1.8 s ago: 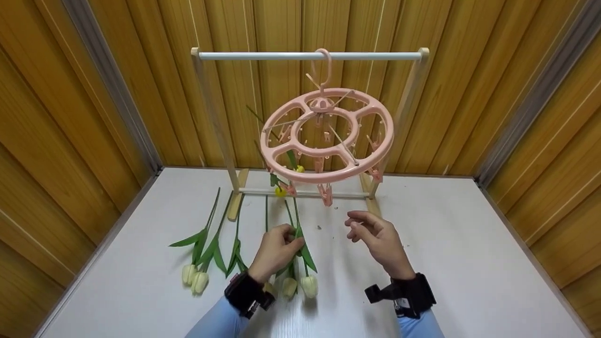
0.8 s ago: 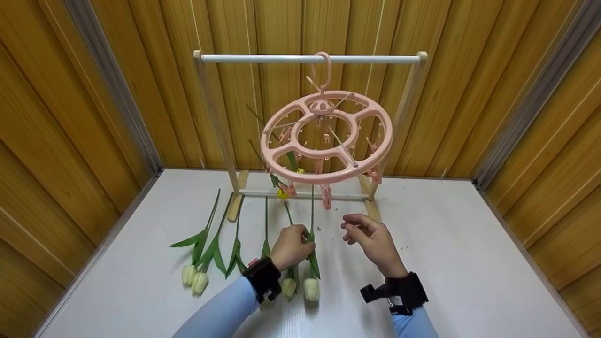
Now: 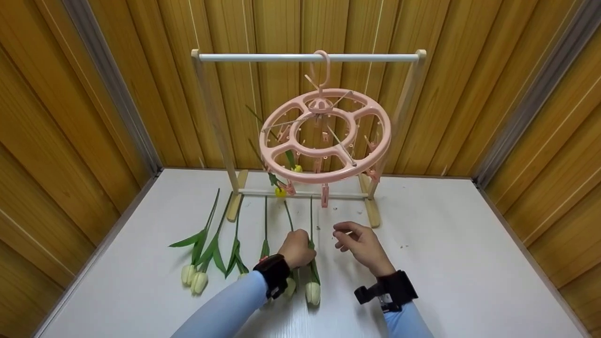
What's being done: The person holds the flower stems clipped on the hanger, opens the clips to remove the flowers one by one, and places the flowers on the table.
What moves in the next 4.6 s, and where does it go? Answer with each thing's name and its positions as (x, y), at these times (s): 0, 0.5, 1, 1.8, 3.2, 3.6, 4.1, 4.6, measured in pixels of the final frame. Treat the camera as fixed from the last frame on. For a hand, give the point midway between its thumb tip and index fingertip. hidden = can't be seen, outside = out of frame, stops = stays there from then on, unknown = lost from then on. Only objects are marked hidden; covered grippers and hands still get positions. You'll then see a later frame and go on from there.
bright yellow tulip: (269, 174) (269, 174) (269, 174) (269, 174) (269, 174) (269, 174) (280, 189) (290, 200)
left hand: (314, 255) (315, 255) (317, 258) (314, 251) (273, 175) (269, 169) (279, 172) (292, 180)

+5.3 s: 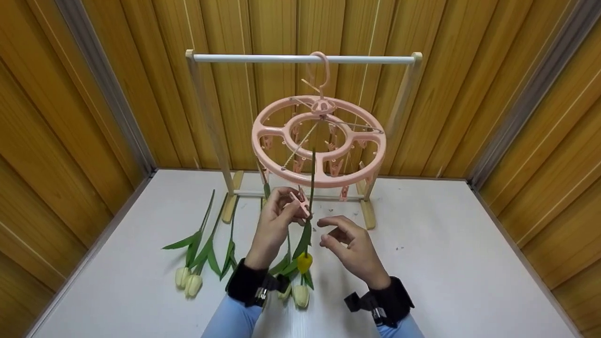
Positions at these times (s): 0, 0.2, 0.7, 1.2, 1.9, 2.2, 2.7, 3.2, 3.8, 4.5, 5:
bright yellow tulip: (309, 220) (311, 224) (320, 224) (322, 223) (326, 221) (326, 221) (329, 220) (329, 221) (330, 220) stops
left hand: (304, 200) (305, 202) (309, 202) (309, 202) (307, 199) (308, 201) (310, 203) stops

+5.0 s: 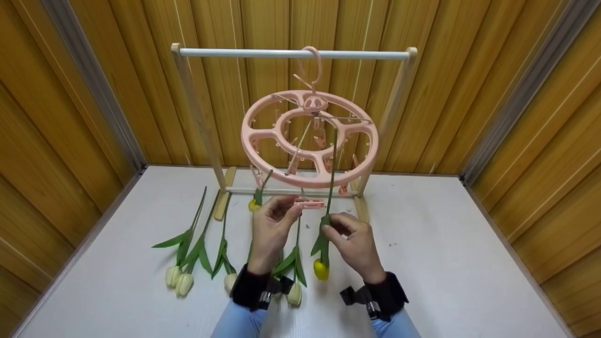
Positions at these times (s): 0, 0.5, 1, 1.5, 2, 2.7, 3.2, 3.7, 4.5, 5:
bright yellow tulip: (327, 219) (328, 218) (334, 218) (349, 218) (366, 218) (362, 224) (346, 233) (332, 240) (323, 249) (319, 251)
left hand: (305, 205) (303, 202) (296, 198) (292, 195) (289, 195) (286, 194) (285, 197) (289, 199) (297, 210) (297, 211)
right hand: (327, 227) (329, 227) (335, 227) (349, 227) (368, 224) (364, 229) (350, 238) (337, 247) (327, 255) (325, 256)

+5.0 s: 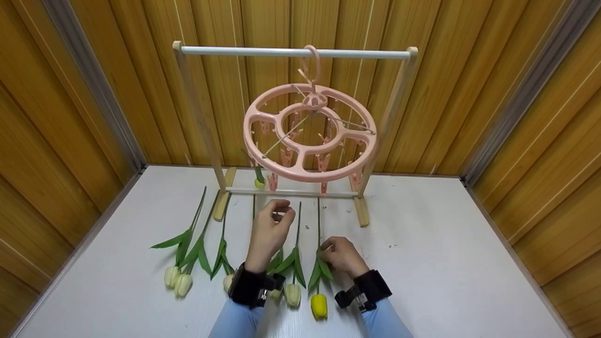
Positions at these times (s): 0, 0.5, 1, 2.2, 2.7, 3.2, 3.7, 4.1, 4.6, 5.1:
bright yellow tulip: (319, 252) (319, 253) (330, 261) stops
pale yellow tulip: (257, 171) (257, 171) (257, 171) (257, 171) (257, 171) (266, 170) (270, 178) (271, 186) (278, 193) (293, 202)
left hand: (297, 211) (296, 210) (291, 209) (249, 173) (248, 153) (257, 150) (259, 153) (262, 157) (270, 163) (281, 170)
right hand: (326, 257) (326, 257) (333, 249) (322, 212) (316, 206) (313, 205) (315, 207) (315, 209) (315, 212) (312, 218)

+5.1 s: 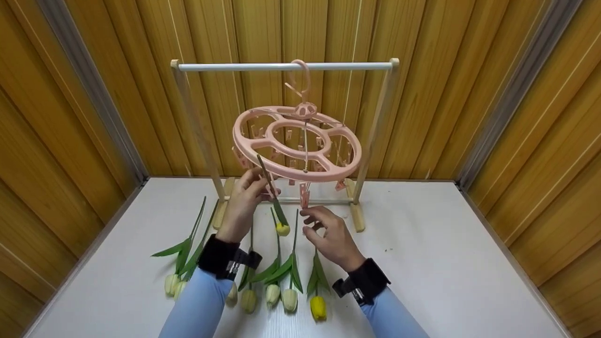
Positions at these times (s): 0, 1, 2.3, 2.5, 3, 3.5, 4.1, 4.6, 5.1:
pale yellow tulip: (275, 201) (292, 211) (308, 213) (310, 213) stops
left hand: (274, 177) (289, 188) (302, 194) (303, 196) (300, 197) (301, 199) (299, 202) stops

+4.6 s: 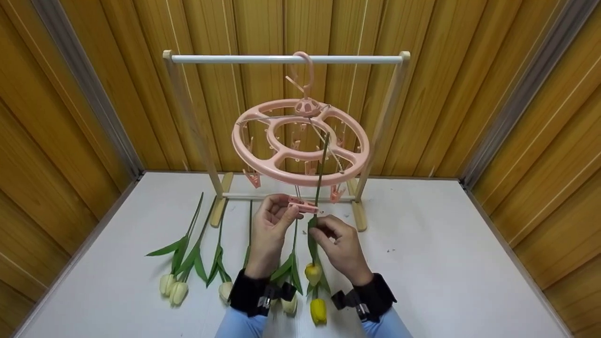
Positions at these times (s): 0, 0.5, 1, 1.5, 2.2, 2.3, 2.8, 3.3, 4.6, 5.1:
pale yellow tulip: (315, 218) (314, 218) (315, 218) (315, 218) (317, 219) (317, 219) (327, 217) (335, 215) (359, 215) (363, 216)
left hand: (300, 205) (300, 205) (300, 206) (299, 207) (297, 206) (297, 205) (293, 203) (287, 199) (282, 189) (283, 196)
right hand: (316, 233) (314, 231) (316, 231) (315, 231) (317, 232) (318, 232) (328, 229) (335, 228) (358, 226) (362, 227)

